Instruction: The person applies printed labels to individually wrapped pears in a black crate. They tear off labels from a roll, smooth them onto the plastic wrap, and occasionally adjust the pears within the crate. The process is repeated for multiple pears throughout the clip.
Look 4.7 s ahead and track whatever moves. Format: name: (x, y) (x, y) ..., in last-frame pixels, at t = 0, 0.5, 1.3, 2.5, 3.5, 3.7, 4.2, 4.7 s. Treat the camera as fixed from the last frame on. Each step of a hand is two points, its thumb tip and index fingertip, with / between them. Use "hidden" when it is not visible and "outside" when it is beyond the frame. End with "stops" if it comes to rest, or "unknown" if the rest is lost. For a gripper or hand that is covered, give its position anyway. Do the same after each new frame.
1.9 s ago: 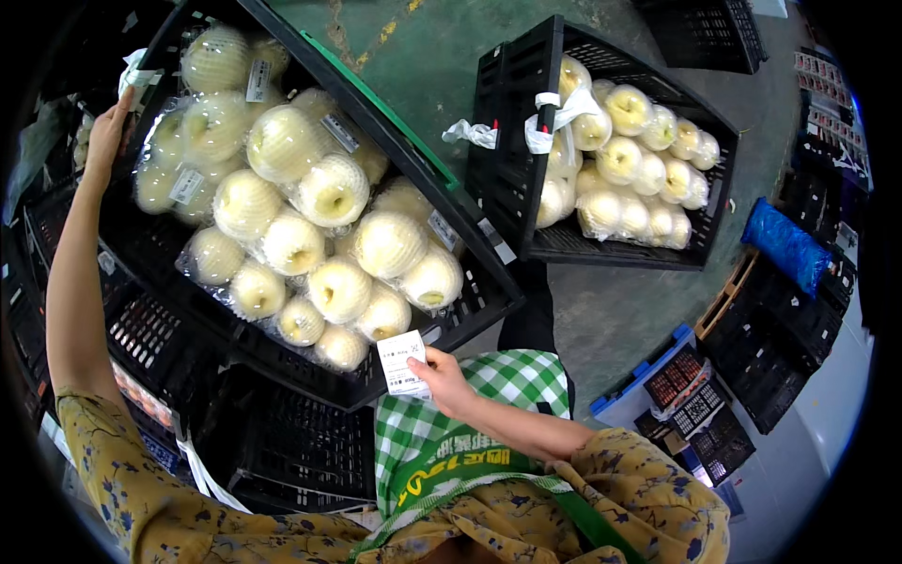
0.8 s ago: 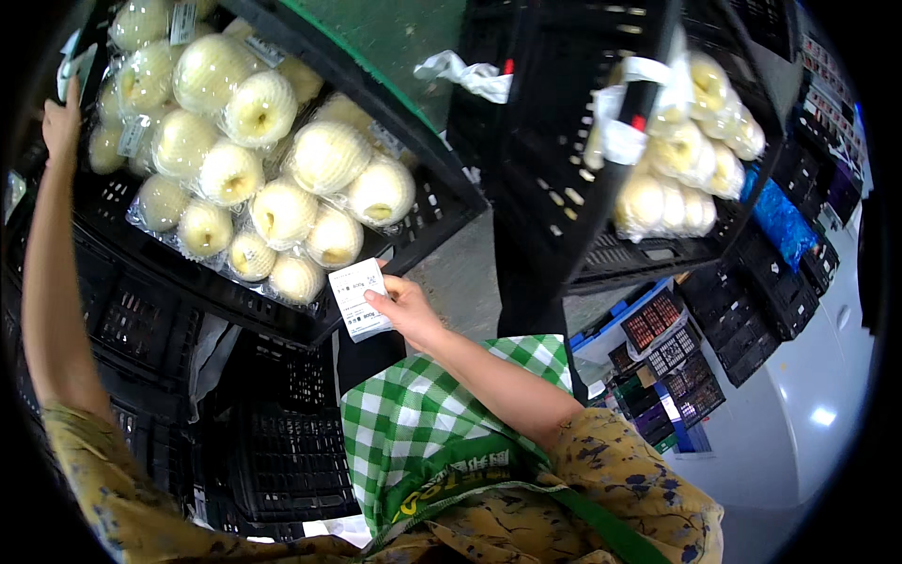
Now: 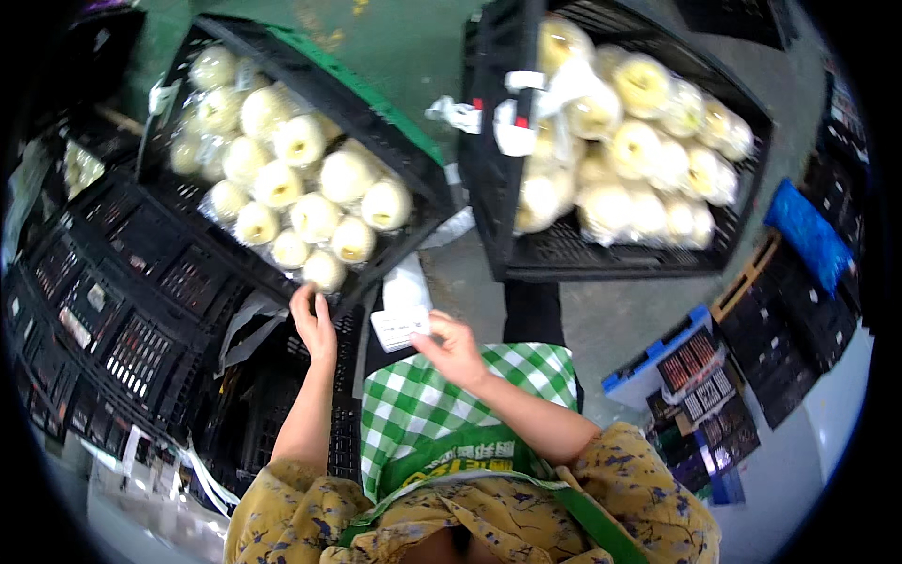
strip of white printed labels: (403, 307) (566, 382) (735, 494) (788, 296) (709, 191) (692, 193) (681, 194) (713, 194)
wrapped two-pear pack: (724, 130) (724, 130) (724, 130) (724, 130) (688, 132) (681, 134) (671, 144) (683, 141)
left hand: (322, 297)/(309, 287) (554, 434)/(548, 388) (689, 476)/(708, 468) (799, 282)/(797, 269) (693, 107)/(683, 104) (685, 107)/(676, 103) (667, 113)/(671, 104) (682, 102)/(687, 101)
right hand: (415, 337)/(409, 330) (575, 420)/(576, 407) unknown

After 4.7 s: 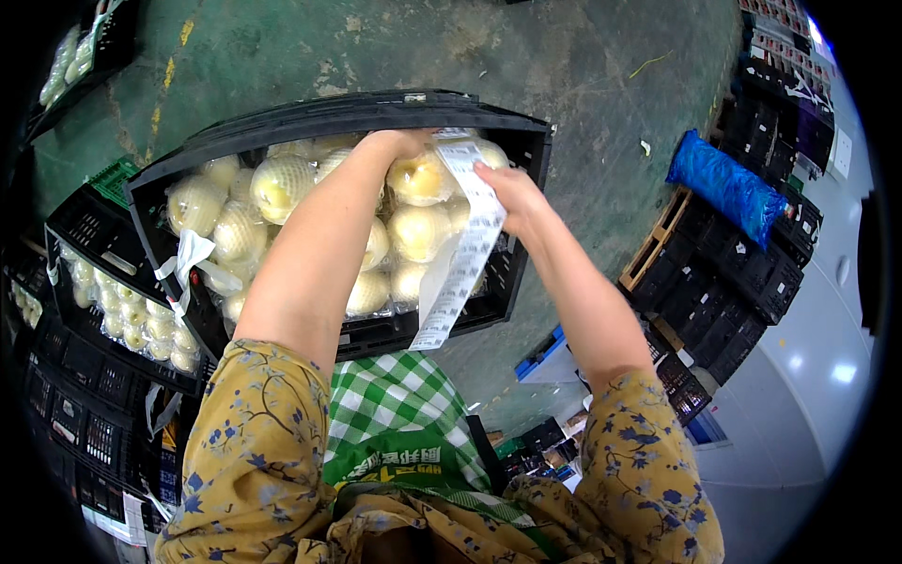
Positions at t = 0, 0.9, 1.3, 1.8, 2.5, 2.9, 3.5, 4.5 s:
strip of white printed labels: (468, 240) (507, 327) (503, 309) (489, 293) (455, 266) (449, 267) (445, 270) (470, 358)
wrapped two-pear pack: (443, 172) (462, 161) stops
left hand: (420, 132)/(440, 122) (502, 289)/(503, 271) (483, 276)/(480, 269) (428, 211)/(422, 182) (417, 197)/(432, 179) (417, 194)/(429, 178) (426, 186)/(429, 184) (470, 334)/(467, 330)
right hand: (474, 166)/(465, 176) (512, 286)/(512, 284) (507, 311)/(504, 305) (498, 252)/(486, 248) (455, 188)/(449, 187) (456, 192)/(450, 190) (455, 183)/(448, 186) (478, 338)/(476, 332)

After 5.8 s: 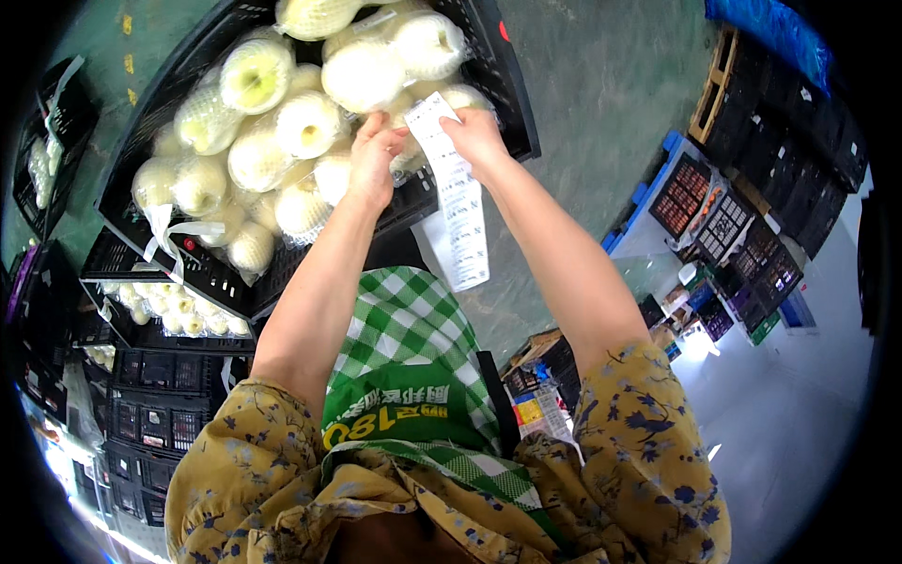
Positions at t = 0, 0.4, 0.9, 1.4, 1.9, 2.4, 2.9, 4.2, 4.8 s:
strip of white printed labels: (457, 190) (429, 187) (428, 188) (453, 175) (451, 208) (427, 244) (420, 249) (361, 169) (299, 143)
wrapped two-pear pack: (234, 96) (234, 96) (234, 96) (234, 96) (234, 96) (234, 96) (234, 96) (234, 96) (259, 101)
left hand: (398, 134)/(385, 108) (394, 140)/(380, 107) (390, 139)/(381, 111) (380, 111)/(391, 78) (401, 108)/(407, 72) (405, 29)/(392, 19) (387, 206)/(387, 203) (253, 111)/(241, 92) (231, 91)/(220, 77)
right hand: (440, 119)/(439, 121) (422, 102)/(421, 109) (420, 90)/(425, 96) (438, 110)/(433, 119) (457, 164)/(452, 173) (436, 239)/(435, 248) (410, 209)/(410, 196) (350, 141)/(353, 139) (251, 67)/(254, 73)

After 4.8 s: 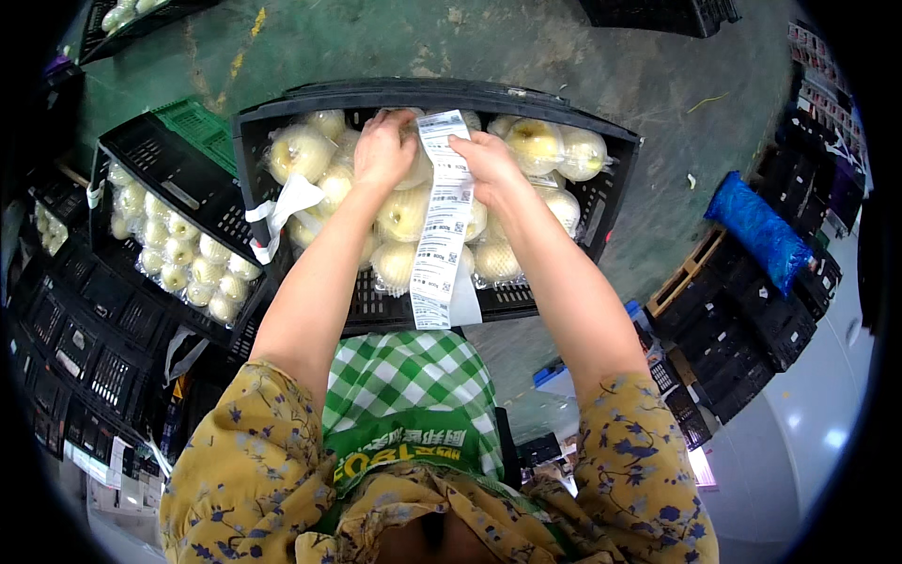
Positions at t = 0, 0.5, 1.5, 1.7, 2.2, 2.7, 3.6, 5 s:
strip of white printed labels: (445, 219) (432, 218) (457, 271) (459, 311) (486, 321) (488, 332) (464, 260) (449, 264)
wrapped two-pear pack: (420, 158) (436, 163) (452, 161) (458, 158) (458, 158) (458, 158) (465, 136) (464, 148)
left hand: (413, 136)/(408, 115) (418, 137)/(420, 113) (431, 134)/(441, 120) (453, 208)/(464, 201) (485, 285)/(482, 281) (479, 295)/(479, 285) (450, 146)/(467, 116) (436, 193)/(447, 177)
right hand: (448, 138)/(442, 141) (451, 109)/(448, 105) (468, 221)/(463, 213) (480, 266)/(478, 253) (504, 276)/(502, 280) (494, 293)/(500, 303) (468, 197)/(463, 202) (464, 180)/(467, 180)

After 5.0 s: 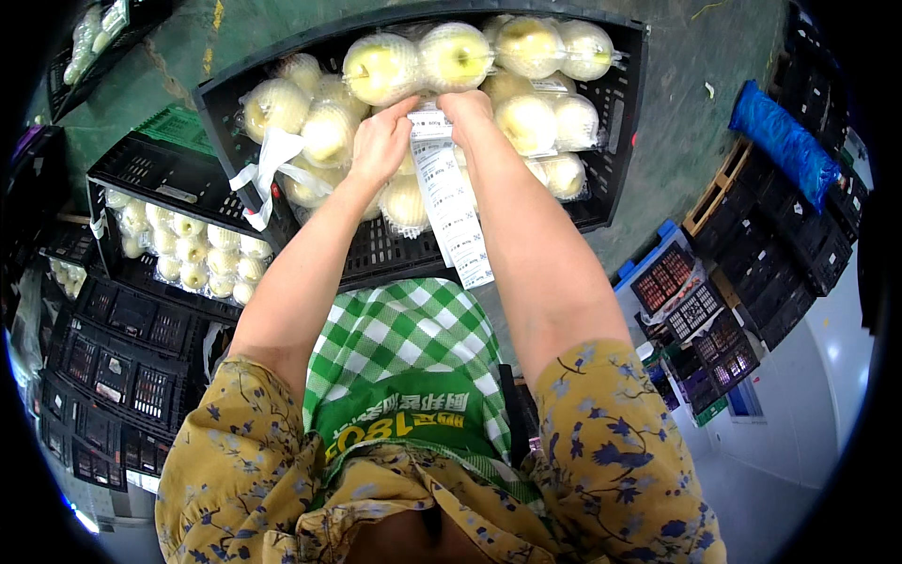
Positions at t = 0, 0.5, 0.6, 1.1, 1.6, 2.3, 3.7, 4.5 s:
strip of white printed labels: (447, 197) (448, 191) (449, 194) (456, 188) (462, 242) (464, 265) (429, 215) (431, 239)
left hand: (401, 119)/(413, 100) (413, 93)/(419, 90) (413, 95)/(417, 92) (417, 94)/(429, 89) (437, 144)/(439, 139) (458, 257)/(458, 244) (406, 186)/(414, 187) (420, 229)/(413, 213)
right hand: (444, 103)/(449, 102) (447, 104)/(453, 102) (448, 103)/(454, 103) (442, 99)/(446, 103) (472, 246)/(471, 239) (467, 250)/(482, 264) (433, 159)/(431, 162) (431, 221)/(433, 216)

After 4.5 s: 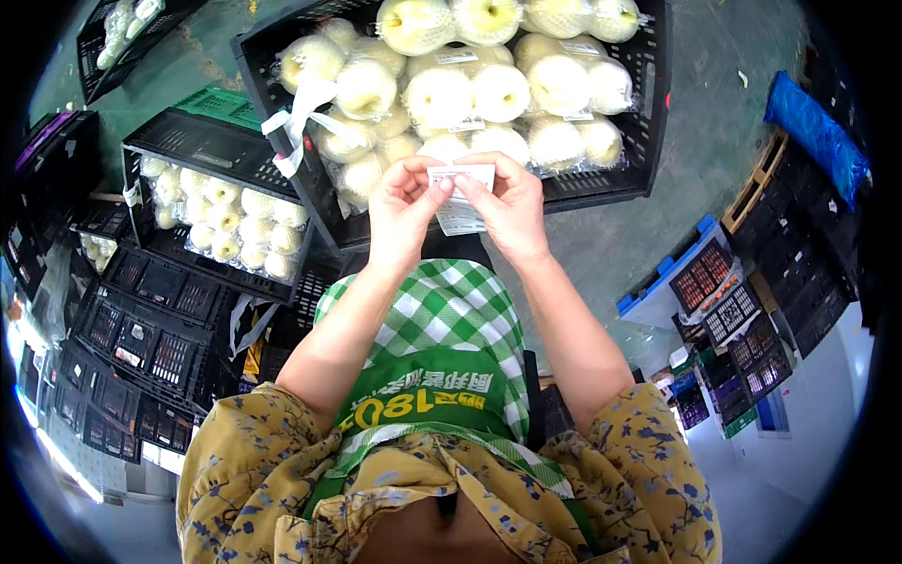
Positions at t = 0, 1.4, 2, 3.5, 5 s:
strip of white printed labels: (461, 195) (356, 139) (344, 128) (370, 259) (357, 184)
left hand: (449, 183)/(441, 167) (332, 49)/(335, 39) (328, 51)/(344, 29) (352, 171)/(383, 188) (356, 161)/(349, 168)
right hand: (460, 175)/(463, 171) (365, 65)/(356, 70) (359, 61)/(366, 71) (378, 269)/(379, 265) (386, 164)/(372, 162)

